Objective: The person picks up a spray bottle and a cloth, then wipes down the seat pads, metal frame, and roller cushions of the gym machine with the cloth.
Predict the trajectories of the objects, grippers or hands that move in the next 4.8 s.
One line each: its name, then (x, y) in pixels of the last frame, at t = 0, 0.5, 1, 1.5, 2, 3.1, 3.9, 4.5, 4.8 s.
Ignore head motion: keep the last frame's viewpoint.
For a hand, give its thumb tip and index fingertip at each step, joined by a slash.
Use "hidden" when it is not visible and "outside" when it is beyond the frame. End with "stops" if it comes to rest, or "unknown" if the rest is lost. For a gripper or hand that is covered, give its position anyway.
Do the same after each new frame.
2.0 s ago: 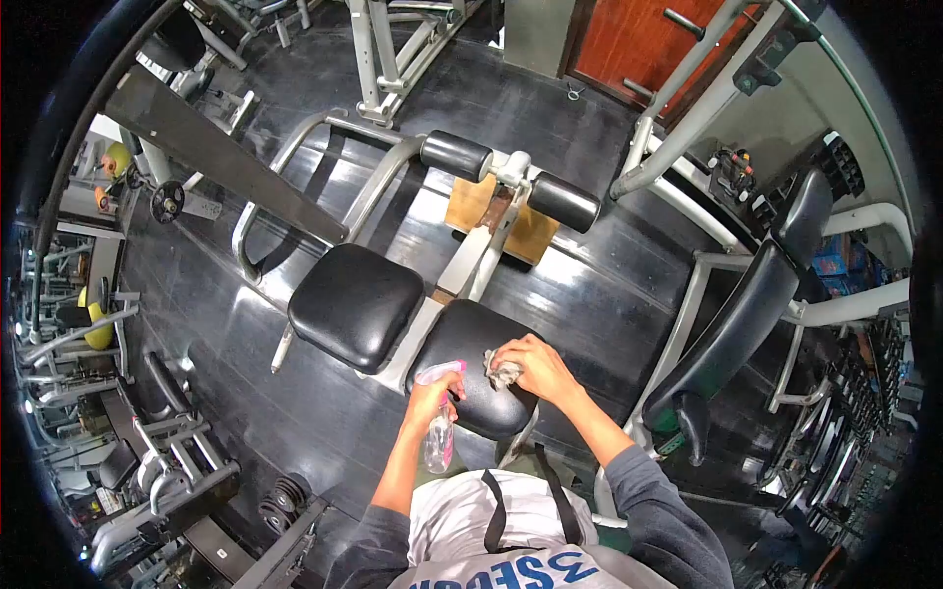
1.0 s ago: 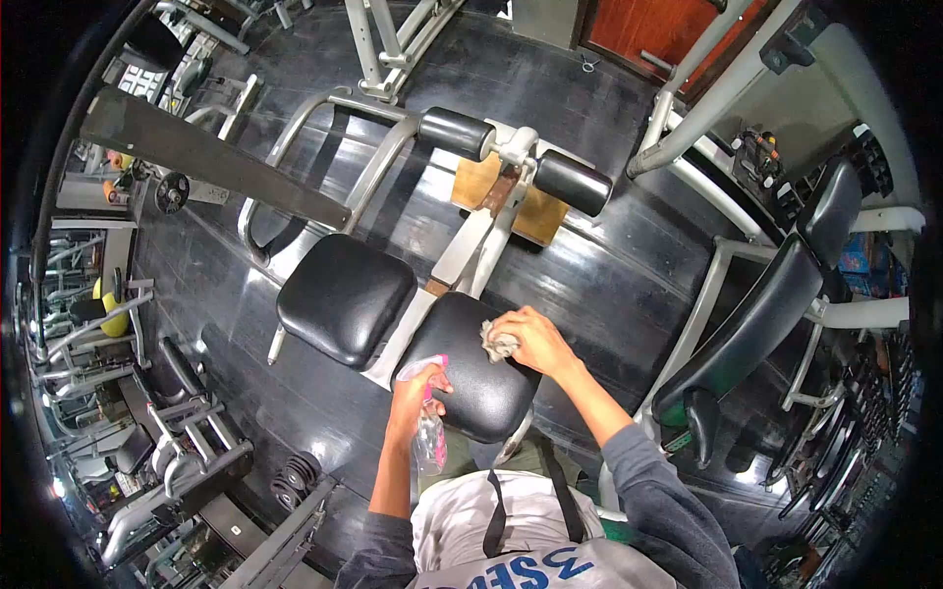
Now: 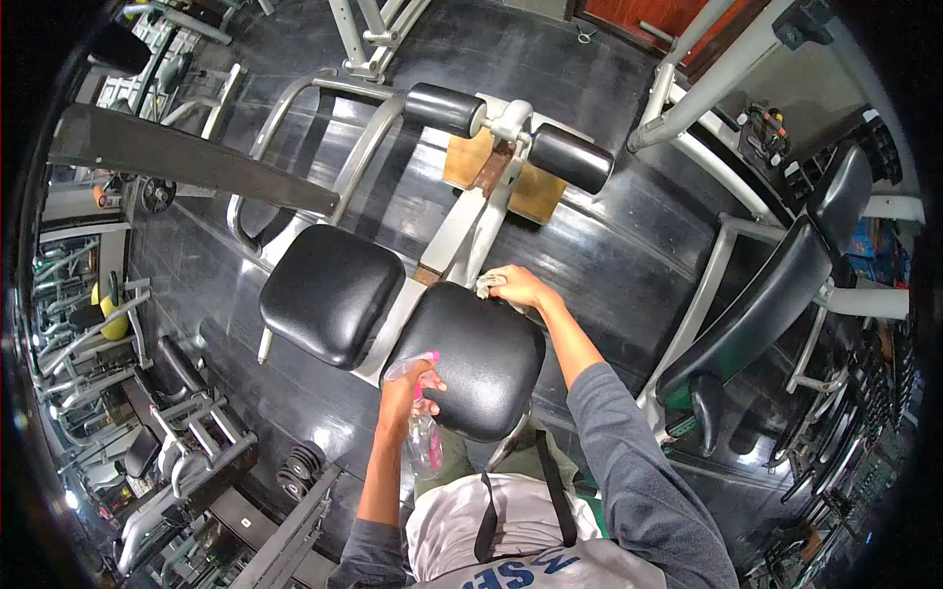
clear spray bottle with pink nozzle: (421, 420) (420, 424) (420, 424) (419, 426) (415, 427) (409, 479) (452, 447) (443, 454) (440, 441)
crumpled beige cloth: (489, 284) (525, 307) (522, 330) (502, 370) (488, 410) (470, 440) (546, 442) (491, 425) (511, 417)
left hand: (428, 362)/(434, 361) (429, 360)/(435, 363) (431, 363)/(438, 363) (433, 368)/(438, 369) (434, 373)/(436, 386) (409, 445)/(425, 447) (476, 436)/(467, 439) (458, 422)/(462, 418) (462, 408)/(466, 405)
right hand: (493, 294)/(484, 283) (530, 315)/(518, 301) (529, 336)/(518, 325) (513, 377)/(494, 366) (504, 420)/(482, 408) (488, 448)/(462, 443) (549, 451)/(547, 431) (507, 435)/(491, 420) (520, 428)/(504, 418)

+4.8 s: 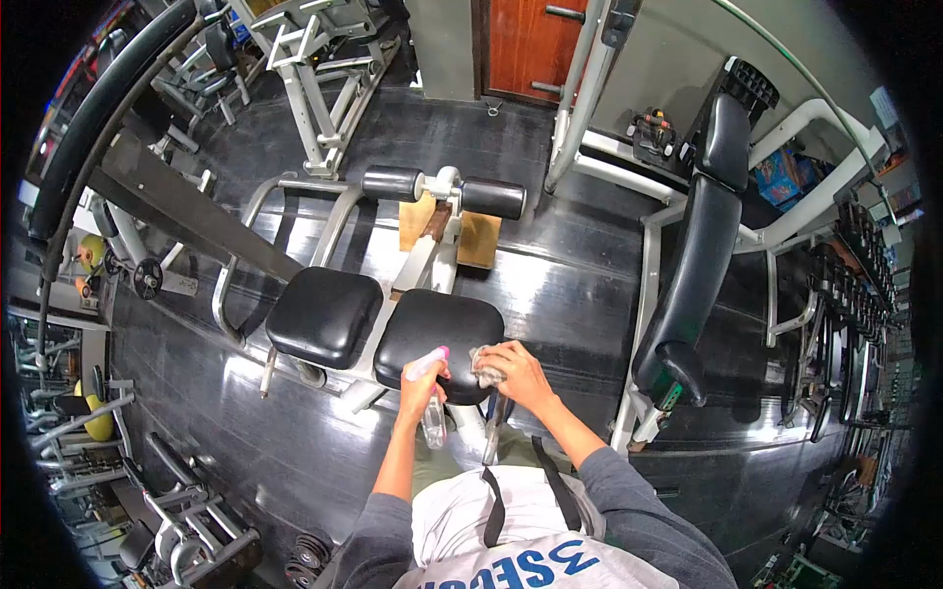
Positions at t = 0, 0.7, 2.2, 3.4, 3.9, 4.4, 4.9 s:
clear spray bottle with pink nozzle: (432, 402) (424, 402) (436, 395) (455, 388) (454, 388) (452, 392) (431, 471)
crumpled beige cloth: (486, 367) (483, 337) (490, 323) (507, 327) (509, 329) (502, 385) (510, 431)
left hand: (443, 362)/(447, 366) (445, 359)/(448, 369) (444, 348)/(448, 360) (458, 342)/(461, 361) (459, 339)/(462, 359) (462, 339)/(465, 356) (457, 446)/(458, 449)
right hand: (498, 378)/(480, 365) (494, 349)/(479, 332) (498, 333)/(485, 319) (506, 337)/(507, 319) (506, 337)/(510, 323) (495, 396)/(502, 378) (512, 426)/(519, 413)

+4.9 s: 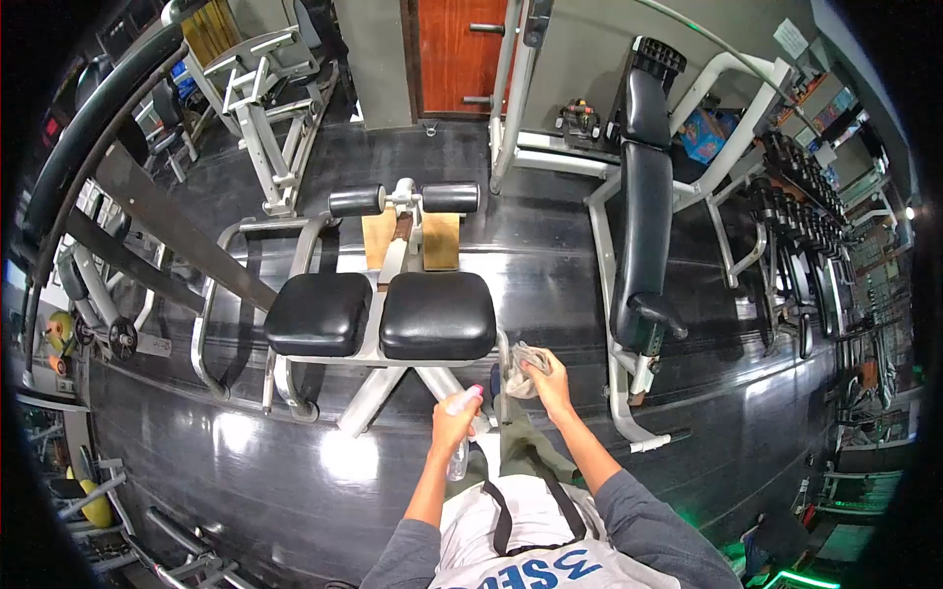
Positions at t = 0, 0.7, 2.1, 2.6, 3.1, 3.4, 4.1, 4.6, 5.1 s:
clear spray bottle with pink nozzle: (458, 433) (492, 407) (464, 361) (464, 357) (463, 360) (464, 362) (462, 365) (469, 372) (469, 460)
crumpled beige cloth: (523, 371) (542, 405) (507, 353) (509, 361) (505, 333) (517, 378) (517, 408) (515, 422) (493, 388)
left hand: (478, 398)/(478, 405) (501, 393)/(492, 402) (483, 327)/(483, 335) (481, 329)/(482, 338) (479, 327)/(480, 333) (478, 327)/(480, 330) (475, 328)/(478, 329) (478, 340)/(479, 345) (475, 441)/(478, 443)
right hand: (523, 365)/(526, 353) (541, 406)/(541, 391) (514, 363)/(502, 353) (521, 369)/(504, 351) (511, 342)/(501, 326) (520, 388)/(511, 368) (518, 416)/(514, 396) (520, 428)/(512, 410) (500, 388)/(490, 384)

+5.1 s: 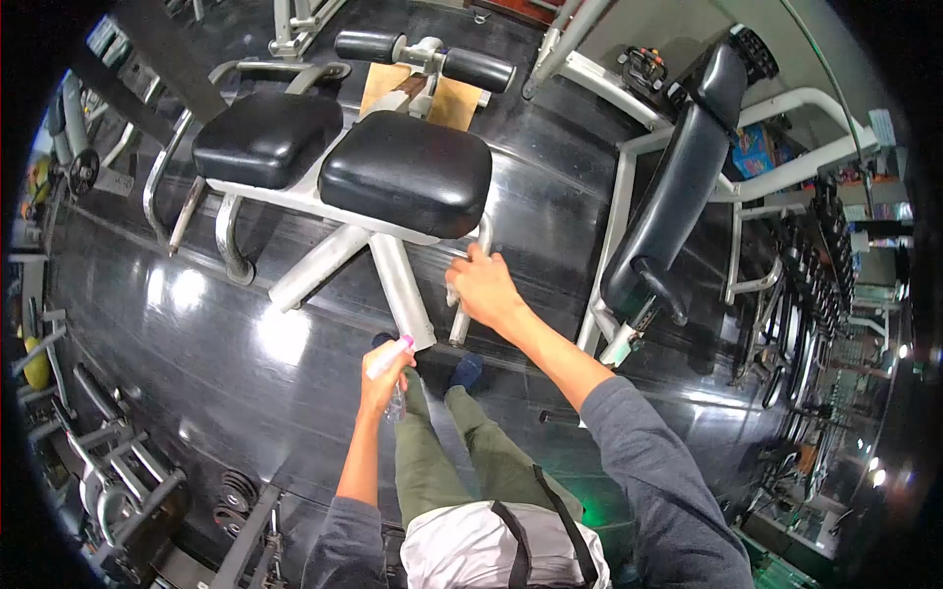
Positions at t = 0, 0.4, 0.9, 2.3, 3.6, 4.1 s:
clear spray bottle with pink nozzle: (393, 378) (390, 392) (392, 376) (410, 355) (586, 254) (519, 64)
crumpled beige cloth: (455, 290) (447, 359) (457, 280) (463, 311) (689, 232) (622, 76)
left hand: (409, 355)/(411, 358) (397, 363)/(403, 368) (405, 348)/(409, 351) (432, 327)/(430, 334) (602, 174)/(593, 175) (515, 26)/(516, 35)
right hand: (464, 293)/(453, 283) (452, 357)/(452, 350) (469, 311)/(460, 311) (474, 307)/(468, 282) (714, 228)/(693, 209) (635, 67)/(619, 66)

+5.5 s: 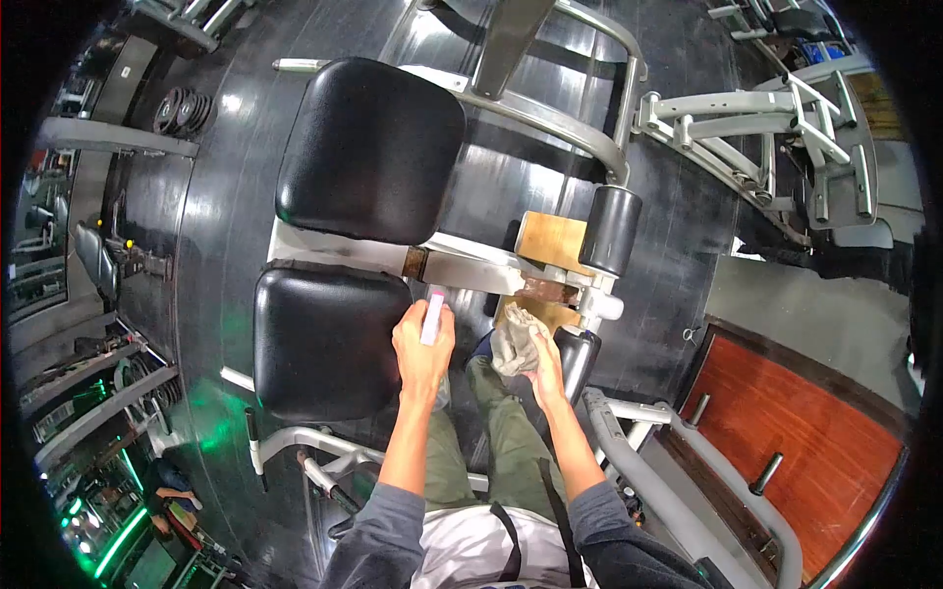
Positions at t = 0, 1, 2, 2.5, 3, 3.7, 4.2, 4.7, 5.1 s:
clear spray bottle with pink nozzle: (436, 346) (424, 376) (438, 367) (440, 358) (440, 354) (469, 331) (474, 317) (480, 305) (480, 302)
crumpled beige cloth: (516, 342) (436, 279) (492, 285) (511, 286) (521, 291) (545, 287) (550, 289) (555, 284) (539, 269)
left hand: (441, 306)/(435, 323) (440, 351)/(441, 357) (451, 338)/(451, 340) (455, 331)/(453, 336) (455, 327)/(452, 332) (490, 307)/(484, 313) (495, 295)/(490, 302) (503, 287)/(498, 288) (501, 283)/(497, 290)
right hand: (535, 331)/(525, 319) (443, 296)/(430, 262) (491, 306)/(488, 271) (516, 306)/(514, 276) (522, 312)/(525, 283) (542, 301)/(548, 276) (547, 307)/(555, 281) (553, 300)/(560, 276) (545, 271)/(545, 268)

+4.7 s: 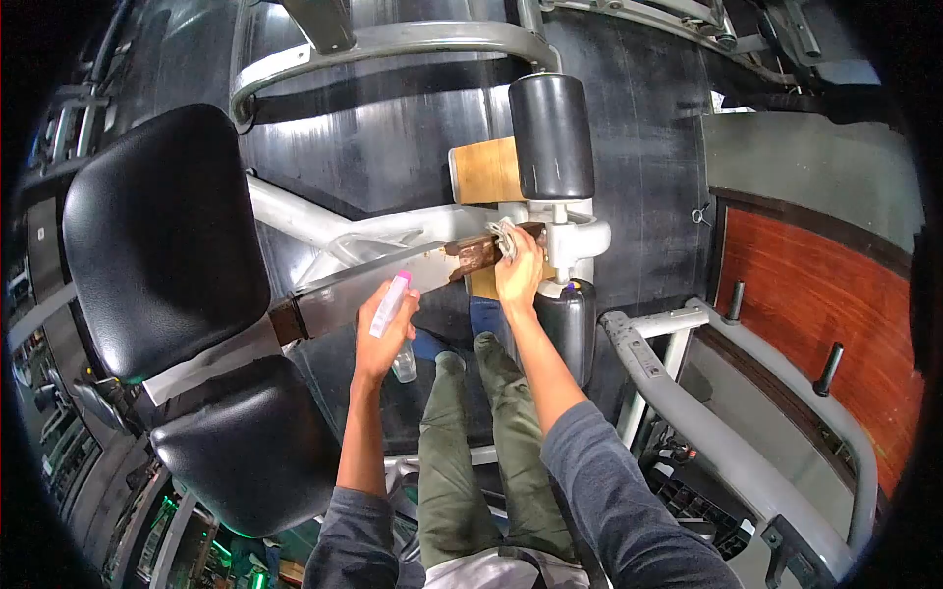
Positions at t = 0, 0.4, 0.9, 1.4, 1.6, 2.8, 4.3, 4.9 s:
clear spray bottle with pink nozzle: (398, 328) (395, 326) (394, 318) (393, 323) (375, 338) (351, 356) (372, 318) (402, 384)
crumpled beige cloth: (504, 237) (478, 224) (475, 231) (368, 264) (394, 251) (374, 258) (381, 243) (481, 305)
left hand: (416, 292)/(415, 292) (413, 289)/(415, 297) (416, 294)/(414, 303) (414, 299)/(411, 308) (390, 311)/(390, 325) (353, 329)/(358, 335) (389, 298)/(393, 305) (413, 362)/(407, 373)
right hand: (510, 259)/(506, 225) (486, 224)/(486, 219) (488, 229)/(473, 221) (399, 265)/(369, 256) (415, 257)/(383, 245) (396, 259)/(369, 251) (398, 237)/(377, 242) (480, 307)/(475, 282)

